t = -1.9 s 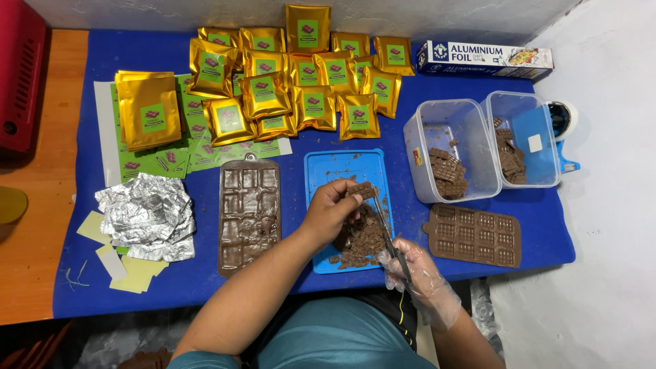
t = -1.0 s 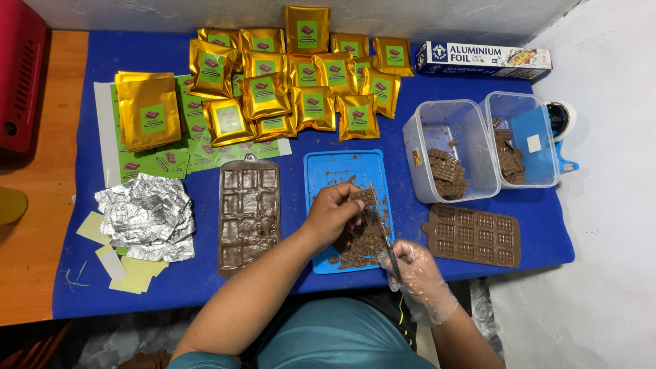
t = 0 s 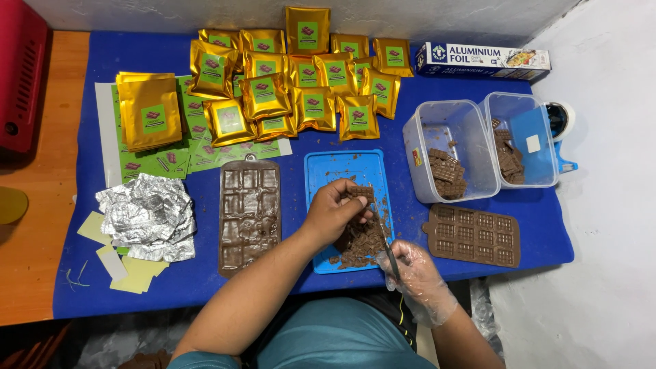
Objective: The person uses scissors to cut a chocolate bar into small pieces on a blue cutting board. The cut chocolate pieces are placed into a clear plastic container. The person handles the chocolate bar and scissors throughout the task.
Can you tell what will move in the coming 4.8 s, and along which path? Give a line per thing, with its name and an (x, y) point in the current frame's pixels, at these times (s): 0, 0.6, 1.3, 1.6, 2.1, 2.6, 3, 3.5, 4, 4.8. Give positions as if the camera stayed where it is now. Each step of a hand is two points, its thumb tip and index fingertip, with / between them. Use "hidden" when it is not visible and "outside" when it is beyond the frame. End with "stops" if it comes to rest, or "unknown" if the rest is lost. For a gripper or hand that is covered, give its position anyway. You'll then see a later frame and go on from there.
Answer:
black-handled scissors: (386, 243) (387, 238) (383, 242) (387, 238) (388, 236) (393, 226) (401, 209) (402, 212) (402, 216) (404, 220)
small molded chocolate bar: (361, 194) (353, 191) (357, 195) (358, 198) (359, 200) (352, 195) hidden hidden hidden (359, 210)
left hand: (365, 200)/(362, 199) (357, 191)/(354, 199) (360, 194)/(357, 202) (363, 197)/(357, 205) (366, 200)/(364, 206) (355, 195)/(356, 197) (363, 230)/(388, 202) (359, 221)/(382, 191) (353, 216)/(367, 185) (347, 208)/(369, 194)
right hand: (377, 259)/(394, 265) (385, 261)/(392, 265) (376, 261)/(395, 268) (382, 257)/(397, 265) (381, 257)/(399, 266) (395, 253)/(410, 255) (406, 241)/(433, 234) (408, 245)/(436, 231) (410, 251)/(437, 236) (412, 252)/(439, 238)

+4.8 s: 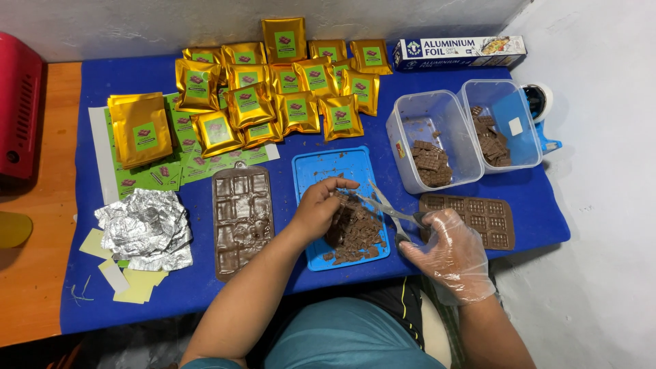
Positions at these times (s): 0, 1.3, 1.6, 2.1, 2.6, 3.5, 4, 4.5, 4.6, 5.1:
black-handled scissors: (391, 211) (386, 206) (380, 204) (390, 196) (392, 199) (382, 208) (378, 216) (376, 211) stops
small molded chocolate bar: (345, 205) (338, 206) (343, 209) (343, 208) (342, 207) (345, 188) (358, 197) (436, 171) (440, 161) (439, 165)
left hand: (333, 204)/(354, 189) (334, 205)/(352, 174) (339, 209)/(353, 174) (340, 210)/(353, 174) (338, 208)/(354, 175) (348, 191)/(340, 179) (349, 191)/(354, 181) (334, 178)/(337, 156) (326, 176)/(330, 158) (333, 204)/(330, 191)
right hand: (401, 242)/(426, 225) (396, 235)/(418, 222) (386, 231)/(411, 219) (397, 221)/(423, 211) (396, 231)/(421, 216) (397, 239)/(412, 231) (382, 226)/(391, 213) (438, 169)/(441, 169) (442, 161)/(446, 171) (406, 236)/(419, 222)

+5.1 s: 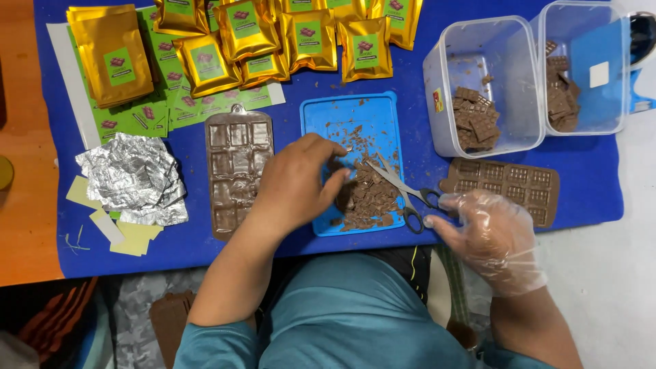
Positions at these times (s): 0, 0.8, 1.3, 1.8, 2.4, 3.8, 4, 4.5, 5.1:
black-handled scissors: (400, 186) (407, 187) (409, 195) (419, 208) (425, 205) (405, 223) (402, 224) (400, 225) (402, 219)
small molded chocolate bar: (345, 196) (346, 190) (356, 189) (364, 178) (361, 192) (369, 184) stops
left hand: (345, 172)/(342, 156) (349, 199)/(349, 187) (349, 184)/(347, 177) (366, 189)/(356, 163) (383, 197)/(380, 185) (380, 190)/(363, 191) stops
right hand: (429, 216)/(448, 202) (420, 217)/(438, 207) (429, 225)/(428, 215) (436, 241)/(419, 237) (419, 247)/(417, 237) (395, 262)/(392, 245) (394, 257)/(395, 248) (393, 252)/(402, 251) (398, 251)/(404, 247)

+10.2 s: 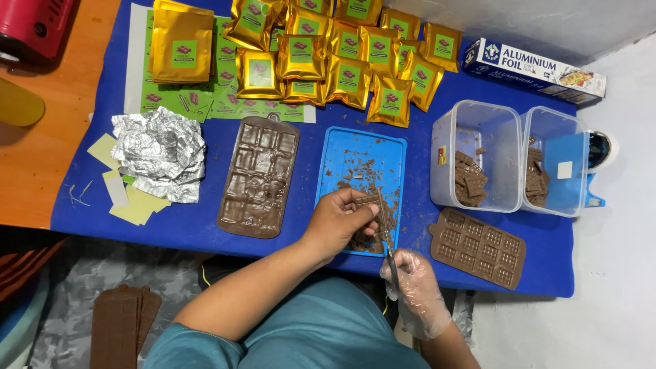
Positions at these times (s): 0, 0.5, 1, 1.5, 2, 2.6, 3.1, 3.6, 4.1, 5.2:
black-handled scissors: (388, 246) (390, 245) (400, 244) (391, 243) (389, 246) (396, 240) (396, 228) (395, 221) (395, 216) (400, 213)
small molded chocolate bar: (367, 204) (368, 206) (362, 202) (376, 204) (376, 207) (366, 204) (356, 206) (367, 210) (370, 213) (468, 182)
left hand: (377, 208)/(374, 206) (377, 211)/(374, 213) (369, 207)/(367, 212) (378, 212)/(367, 222) (378, 215)/(363, 225) (367, 210)/(358, 222) (358, 211)/(360, 214) (368, 217)/(371, 209) (371, 218)/(373, 212) (330, 203)/(346, 186)
right hand: (380, 268)/(395, 275) (381, 265)/(393, 272) (397, 271)/(408, 274) (388, 268)/(392, 271) (380, 267)/(395, 274) (387, 263)/(407, 274) (408, 249)/(423, 248) (413, 240)/(426, 238) (420, 233)/(433, 238) (461, 204)/(469, 187)

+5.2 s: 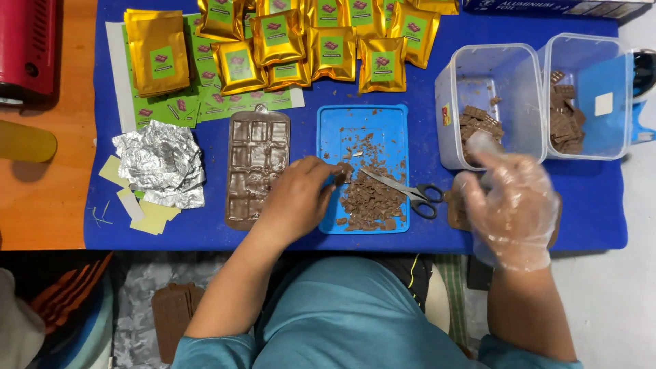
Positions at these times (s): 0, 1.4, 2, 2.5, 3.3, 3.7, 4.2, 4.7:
black-handled scissors: (402, 189) (412, 190) (399, 218) (398, 216) (399, 220) (408, 218) (404, 217) (399, 214)
small chocolate fragment: (342, 171) (347, 166) (358, 178) (360, 180) (357, 179) (351, 173) (347, 170) (358, 165)
left hand: (328, 189)/(341, 169) (336, 168)/(345, 153) (363, 184)/(358, 170) (367, 184)/(353, 168) (370, 186)/(356, 178) (349, 174)/(354, 167) (345, 178)/(349, 166) (355, 169)/(359, 163)
right hand: (469, 168)/(474, 149) (426, 217)/(436, 212) (396, 248)/(412, 245) (401, 244)/(414, 246) (400, 248)/(413, 250) (408, 241)/(416, 244) (401, 247)/(410, 247) (398, 242)/(408, 244)

